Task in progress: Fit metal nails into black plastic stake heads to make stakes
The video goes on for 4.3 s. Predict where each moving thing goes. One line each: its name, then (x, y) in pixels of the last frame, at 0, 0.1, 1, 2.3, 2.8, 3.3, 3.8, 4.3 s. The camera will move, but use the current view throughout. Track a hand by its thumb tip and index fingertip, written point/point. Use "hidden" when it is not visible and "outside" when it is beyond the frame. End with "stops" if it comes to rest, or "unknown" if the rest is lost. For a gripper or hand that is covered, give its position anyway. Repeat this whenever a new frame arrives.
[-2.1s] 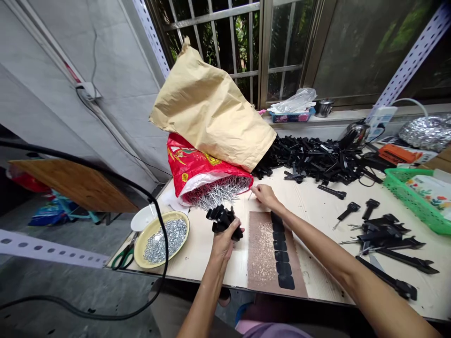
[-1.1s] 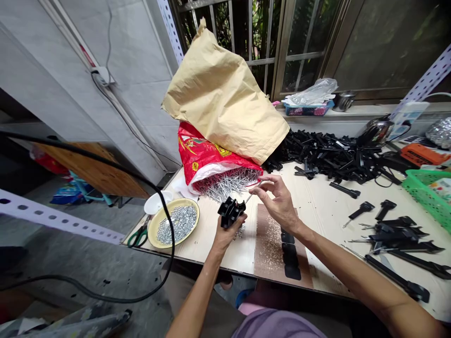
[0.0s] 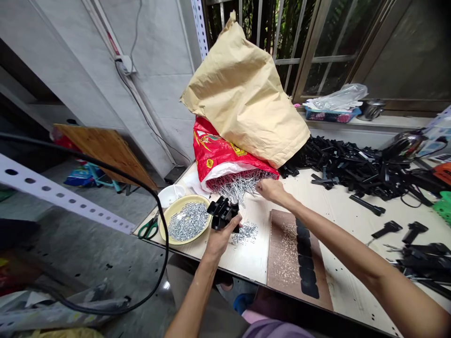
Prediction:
bunch of black plastic stake heads: (223, 212) (227, 211) (228, 209) (222, 209) (230, 207) (223, 204) (236, 204) (233, 205)
left hand: (239, 217)/(238, 213) (242, 217)/(240, 216) (241, 218)/(236, 209) (239, 214)/(232, 205) (245, 214)/(239, 204) (238, 212)/(232, 204) (250, 213)/(245, 209) (246, 212)/(241, 206)
right hand: (255, 188)/(255, 189) (256, 182)/(254, 183) (246, 197)/(250, 202) (256, 193)/(250, 178) (250, 185)/(244, 182) (247, 190)/(246, 183) (240, 176)/(238, 170) (234, 186)/(230, 180)

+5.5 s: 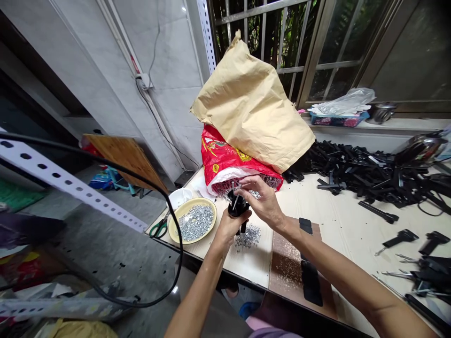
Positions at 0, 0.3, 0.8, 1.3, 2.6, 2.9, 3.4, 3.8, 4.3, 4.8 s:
bunch of black plastic stake heads: (237, 205) (241, 209) (254, 188) (270, 188) (298, 183) (301, 191) (306, 197) hidden hidden hidden
black plastic stake with nail: hidden hidden hidden hidden hidden hidden hidden (340, 263) (330, 260) (298, 257)
left hand: (254, 213)/(247, 208) (258, 214)/(251, 210) (259, 193)/(257, 190) (267, 192)/(265, 188) (300, 192)/(298, 191) (296, 193)/(298, 194) (305, 194)/(306, 190) (356, 255)/(373, 239) (240, 252)/(239, 251) (251, 247)/(250, 248)
right hand: (240, 192)/(240, 184) (240, 201)/(238, 194) (264, 202)/(258, 187) (273, 198)/(271, 186) (302, 177)/(293, 177) (309, 183)/(304, 186) (318, 196)/(317, 193) (320, 220)/(316, 214) (316, 238)/(312, 232) (286, 253)/(280, 249)

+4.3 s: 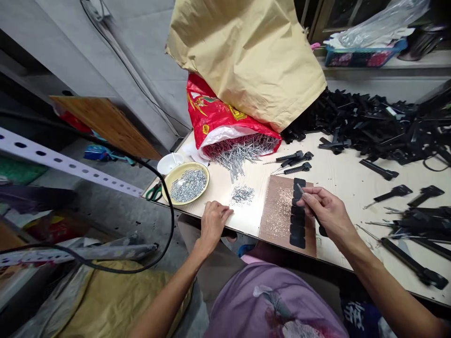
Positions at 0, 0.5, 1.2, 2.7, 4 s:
black plastic stake with nail: (316, 214) (284, 213) (294, 216) (300, 213) (295, 218)
left hand: (230, 210)/(229, 209) (240, 206)/(240, 207) (259, 202)/(257, 202) (265, 202)/(262, 204) (266, 204)/(264, 207)
right hand: (305, 195)/(301, 190) (273, 210)/(267, 207) (271, 209)/(266, 207) (274, 208)/(271, 208) (276, 211)/(272, 209)

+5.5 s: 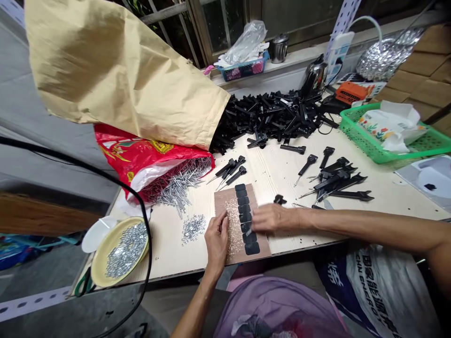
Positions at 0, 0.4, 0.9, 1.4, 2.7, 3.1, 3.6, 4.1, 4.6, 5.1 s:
black plastic stake with nail: (268, 212) (269, 189) (267, 211) hidden hidden hidden hidden hidden hidden hidden
black plastic stake with nail: (235, 177) (235, 177) (235, 177) (233, 177) (238, 212) (245, 211) (248, 215) (260, 208) (268, 190) (269, 192)
left hand: (227, 219)/(228, 211) (228, 219)/(229, 211) (227, 221)/(229, 212) (212, 227)/(214, 218) (190, 231)/(195, 229) (200, 228)/(203, 225) (206, 226)/(209, 223) (225, 219)/(229, 217) (229, 207)/(227, 199) (227, 208)/(222, 200)
right hand: (252, 206)/(250, 215) (255, 206)/(255, 209) (255, 218)/(257, 223) (231, 185)/(235, 186) (205, 229)/(206, 226) (212, 225)/(215, 224) (219, 224)/(223, 225) (237, 216)/(236, 217) (248, 194)/(249, 195) (253, 206)/(254, 209)

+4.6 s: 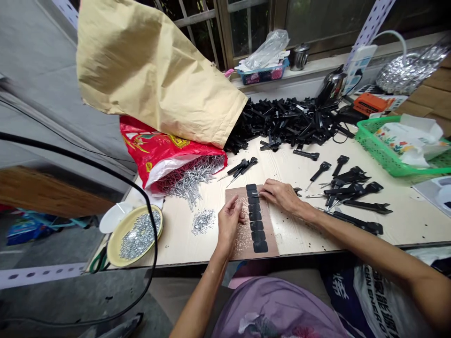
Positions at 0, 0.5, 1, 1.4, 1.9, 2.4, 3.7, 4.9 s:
black plastic stake with nail: (279, 192) (280, 193) (280, 198) (281, 202) (309, 176) hidden hidden hidden
black plastic stake with nail: (245, 168) (245, 168) (245, 168) (245, 168) (245, 168) (252, 169) (247, 214) (258, 218)
left hand: (242, 203)/(239, 196) (239, 204)/(234, 196) (240, 204)/(234, 196) (240, 204)/(234, 196) (238, 204)/(235, 197) (182, 239)/(184, 233) (205, 221)/(207, 220) (223, 218)/(226, 217)
right hand: (261, 193)/(261, 194) (264, 205)/(264, 209) unknown

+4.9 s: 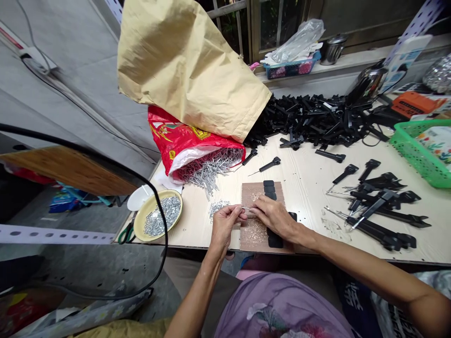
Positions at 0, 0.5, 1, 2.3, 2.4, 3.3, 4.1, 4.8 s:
black plastic stake with nail: (275, 213) (303, 198) (298, 201) (341, 176) (337, 171) hidden hidden hidden
black plastic stake with nail: (268, 166) (268, 166) (268, 166) (268, 166) (268, 166) (264, 183) (263, 207) (277, 204)
left hand: (242, 208)/(243, 208) (272, 197)/(273, 196) (261, 192)/(262, 188) (260, 192)/(261, 188) (260, 193)/(261, 188) (210, 225)/(213, 223) (229, 203)/(231, 204) (240, 200)/(241, 201)
right hand: (254, 209)/(254, 214) (283, 196)/(282, 197) (284, 201)/(284, 206) (317, 192)/(321, 193) (299, 177)/(299, 178) (257, 182)/(250, 180) (245, 207)/(240, 205) (252, 203)/(254, 205)

